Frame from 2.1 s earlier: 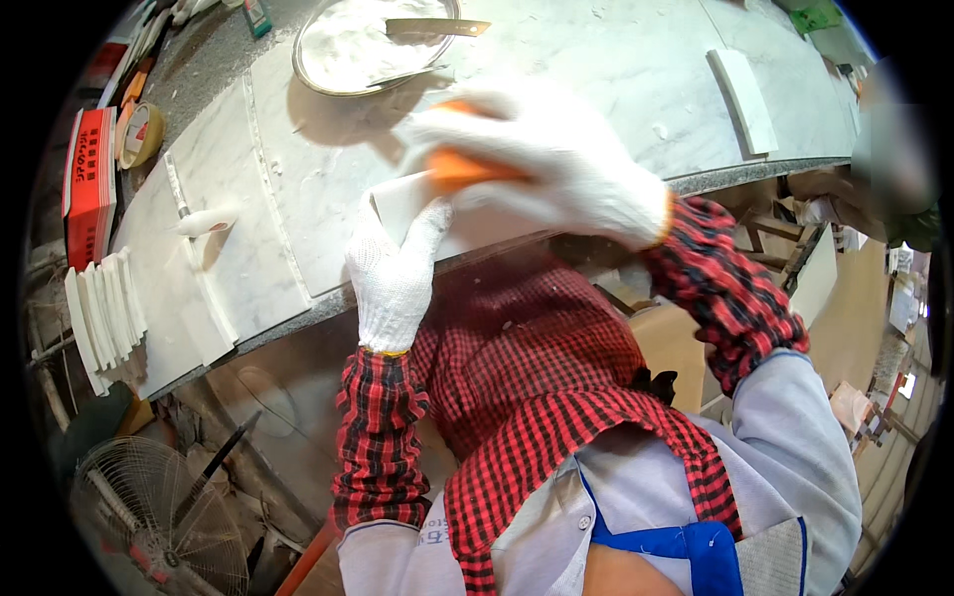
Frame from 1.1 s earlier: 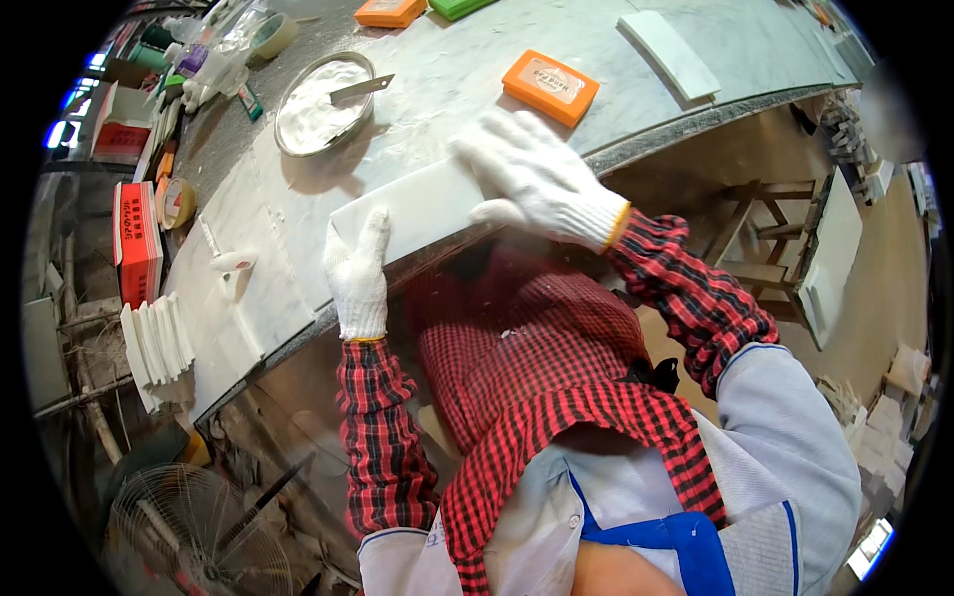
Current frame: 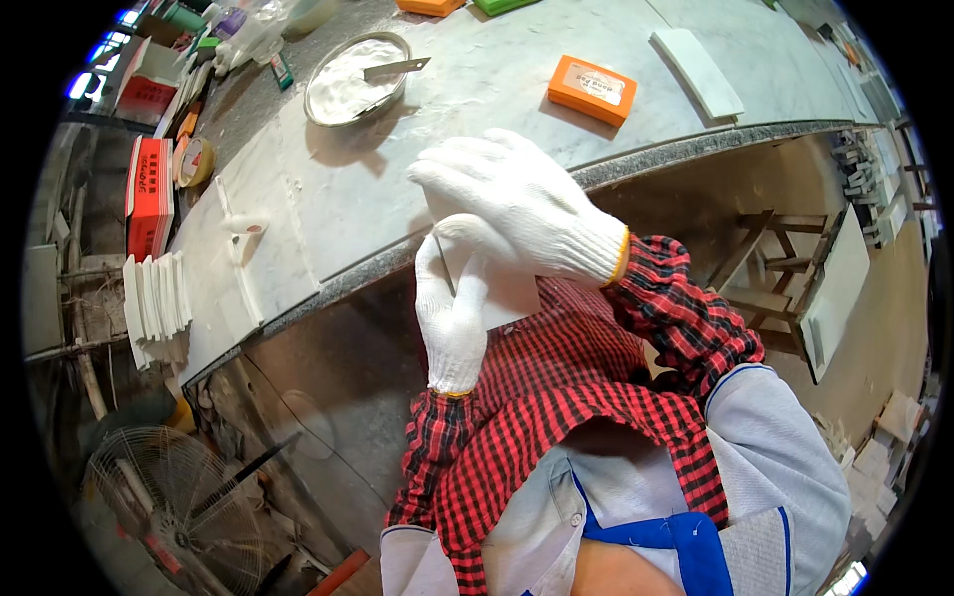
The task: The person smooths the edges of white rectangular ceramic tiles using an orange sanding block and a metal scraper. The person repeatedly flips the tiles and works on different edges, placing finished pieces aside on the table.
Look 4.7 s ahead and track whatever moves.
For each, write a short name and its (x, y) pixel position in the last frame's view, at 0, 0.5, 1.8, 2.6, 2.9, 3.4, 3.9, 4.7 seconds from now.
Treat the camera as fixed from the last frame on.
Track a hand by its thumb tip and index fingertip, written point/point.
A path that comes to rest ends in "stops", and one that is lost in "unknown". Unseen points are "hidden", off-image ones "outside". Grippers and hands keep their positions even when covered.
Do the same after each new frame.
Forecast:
white rectangular tile: (484, 256) (474, 207) (598, 188) (596, 192) (596, 195) (601, 199) (601, 199) (490, 175)
orange sanding block: (592, 89) (592, 89) (678, 226) (651, 255) (651, 250) (660, 223) (666, 194) (609, 89)
left hand: (478, 257)/(454, 224) (489, 244)/(430, 171) (568, 206)/(626, 163) (574, 200)/(628, 159) (571, 202)/(626, 160) (577, 205)/(627, 167) (573, 204)/(629, 172) (404, 138)/(509, 118)
right hand: (443, 227)/(428, 176) (507, 170)/(499, 167) (684, 224)/(687, 197) (647, 241)/(674, 210) (650, 232)/(674, 200) (654, 222)/(678, 194) (658, 206)/(684, 180) (567, 112)/(596, 52)

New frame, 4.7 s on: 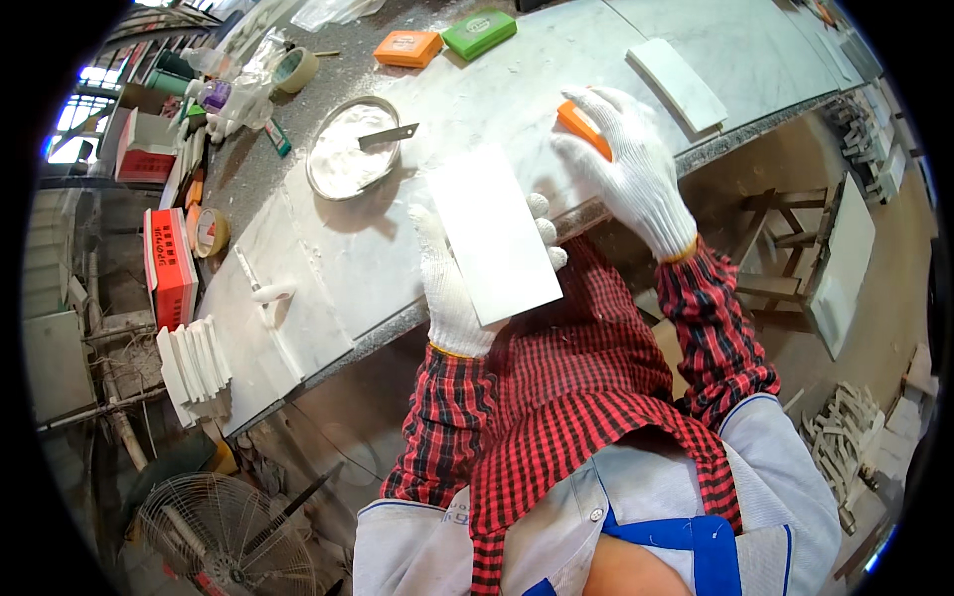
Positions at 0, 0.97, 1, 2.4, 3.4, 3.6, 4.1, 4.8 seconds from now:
white rectangular tile: (495, 235) (522, 257) (517, 255) (574, 278) (583, 247) (590, 264) (592, 230) (592, 226)
left hand: (413, 213)/(504, 178) (447, 221)/(545, 207) (444, 222)/(539, 207) (564, 274)/(544, 209) (574, 267)/(527, 216) (564, 242)/(559, 229) (574, 210)/(561, 191) (582, 201)/(592, 162)
right hand: (556, 160)/(572, 92) (529, 171)/(528, 150) (527, 182)/(528, 154) (613, 226)/(587, 214) (622, 249)/(609, 245) (619, 236)/(609, 239) (617, 201)/(607, 212) (582, 244)/(579, 240)

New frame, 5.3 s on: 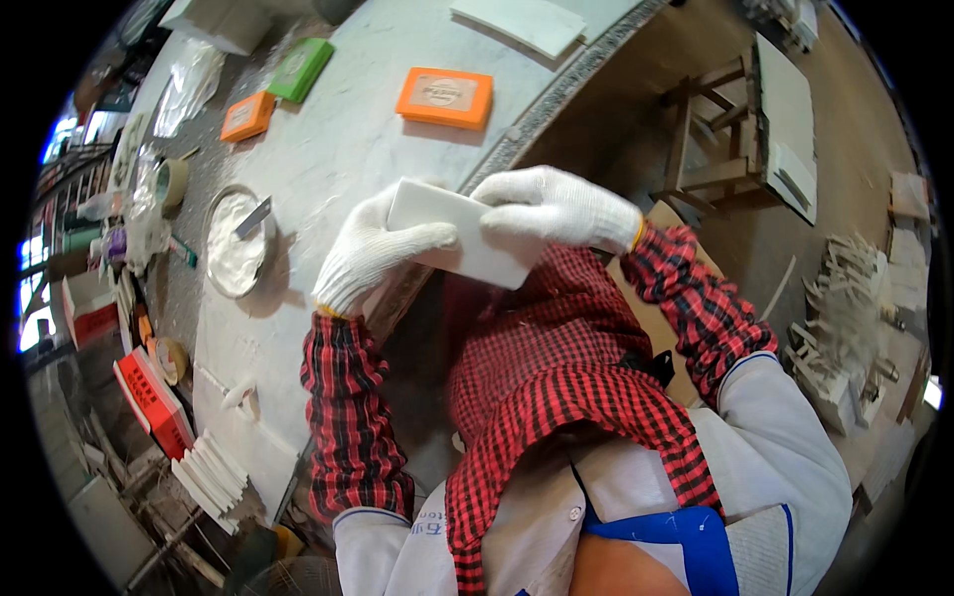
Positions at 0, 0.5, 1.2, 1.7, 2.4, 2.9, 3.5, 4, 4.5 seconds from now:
white rectangular tile: (465, 234) (390, 222) (397, 224) (396, 232) (396, 243) (397, 236) (420, 265) (400, 266) (397, 253)
orange sanding block: (446, 97) (432, 95) (308, 280) (324, 268) (460, 126) (454, 140) (447, 104) (447, 104) (418, 121)
left hand: (447, 225)/(437, 187) (374, 242)/(371, 233) (381, 254)/(358, 243) (385, 266)/(362, 253) (385, 257)/(371, 249) (380, 253)/(366, 244) (399, 302)/(402, 263) (395, 241)/(377, 224) (395, 241)/(376, 229)
right hand: (488, 222)/(472, 212) (414, 120)/(391, 84) (325, 292)/(297, 274) (333, 277)/(302, 266) (442, 164)/(392, 124) (436, 174)/(399, 140) (389, 209)/(376, 200) (366, 195)/(381, 182) (424, 154)/(381, 112)

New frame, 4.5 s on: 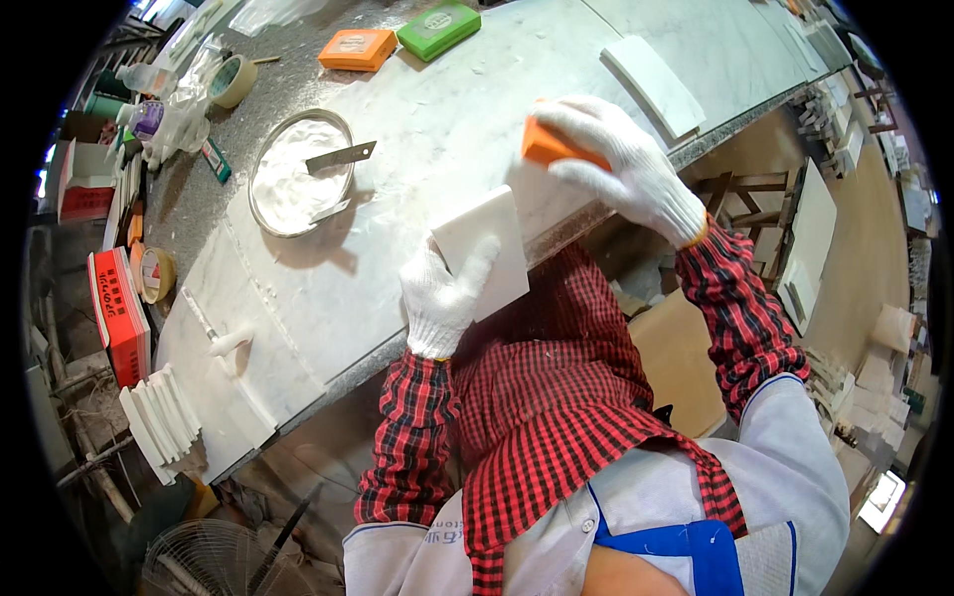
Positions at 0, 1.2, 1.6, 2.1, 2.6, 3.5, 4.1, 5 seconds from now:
white rectangular tile: (483, 255) (484, 283) (480, 261) (481, 260) (493, 297) (504, 264) (511, 267) (444, 316)
orange sanding block: (565, 142) (435, 220) (570, 139) (557, 150) (578, 127) stops
left hand: (490, 242)/(465, 222) (476, 263)/(454, 237) (487, 238)/(459, 219) (484, 240)/(458, 224) (463, 240)/(468, 227) (496, 298)/(488, 230) (486, 289)/(485, 233) (436, 332)/(395, 271)
right hand: (557, 174)/(537, 116) (445, 245)/(397, 210) (569, 174)/(536, 118) (546, 178)/(523, 131) (499, 266)/(494, 193) (560, 259)/(528, 263) (550, 233)/(544, 276) (474, 258)/(468, 276)

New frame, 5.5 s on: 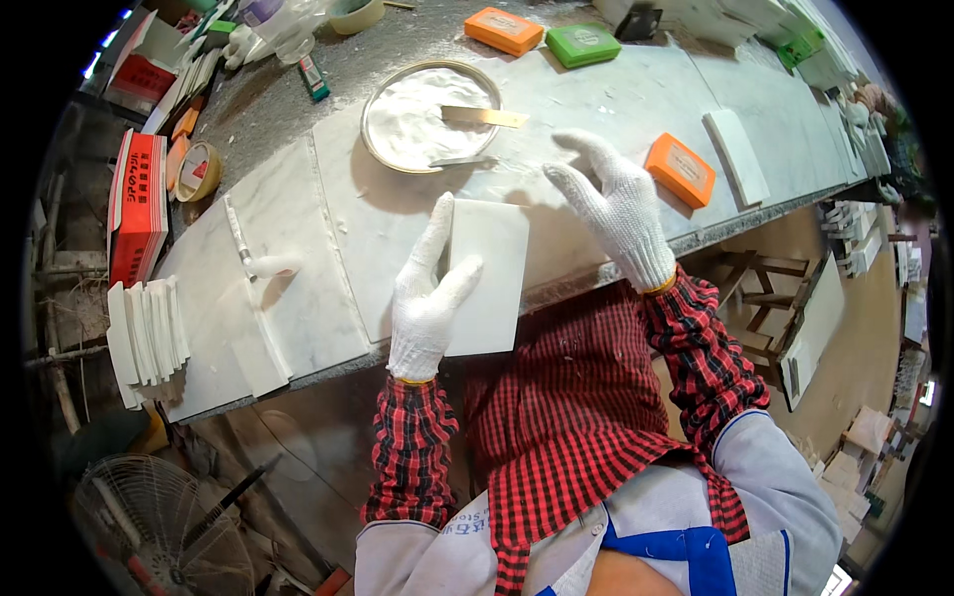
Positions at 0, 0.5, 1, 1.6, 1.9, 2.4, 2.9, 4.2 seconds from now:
white rectangular tile: (483, 277) (475, 270) (473, 271) (475, 247) (476, 239) stops
dark metal scraper blade: (462, 161) (460, 159) (456, 121) (475, 125) (476, 118) (470, 135) (468, 138) (501, 127)
left hand: (478, 266)/(453, 203) (465, 264)/(438, 200) (459, 259)/(429, 200) (458, 227)/(423, 177) (457, 222)/(425, 175) (454, 223)/(421, 183) (452, 226)/(420, 185) (456, 221)/(398, 178)
right hand: (545, 181)/(547, 149) (481, 165)/(468, 142) (480, 108)/(478, 100) (504, 112)/(494, 108) (509, 104)/(499, 108) (502, 108)/(490, 117) (500, 113)/(489, 118) (531, 115)/(520, 112)

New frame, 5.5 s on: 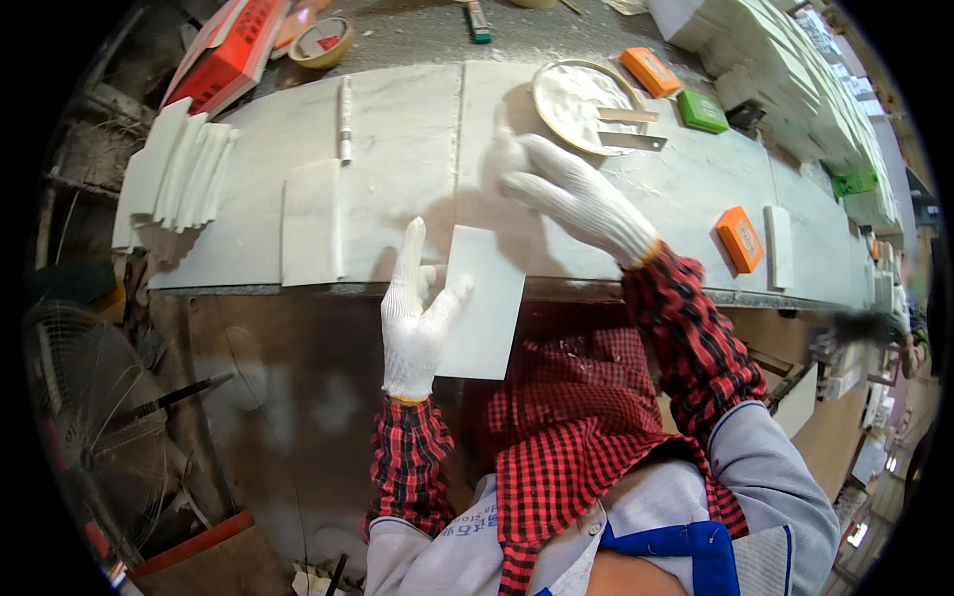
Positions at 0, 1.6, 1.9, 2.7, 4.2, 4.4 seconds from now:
white rectangular tile: (480, 302) (546, 292) (546, 292) (537, 287) (557, 257) (557, 241)
small white glue bottle: (507, 156) (614, 239) (614, 240) (490, 150) (396, 138) (396, 138)
left hand: (464, 282)/(417, 225) (540, 258)/(507, 204) (543, 259)/(510, 203) (535, 257)/(510, 213) (559, 221)/(522, 164) (563, 201)/(527, 147)
right hand: (507, 181)/(508, 160) (620, 226)/(608, 238) (619, 226)/(604, 237) (488, 161)/(472, 158) (667, 169)/(675, 142) (635, 142)/(627, 125)

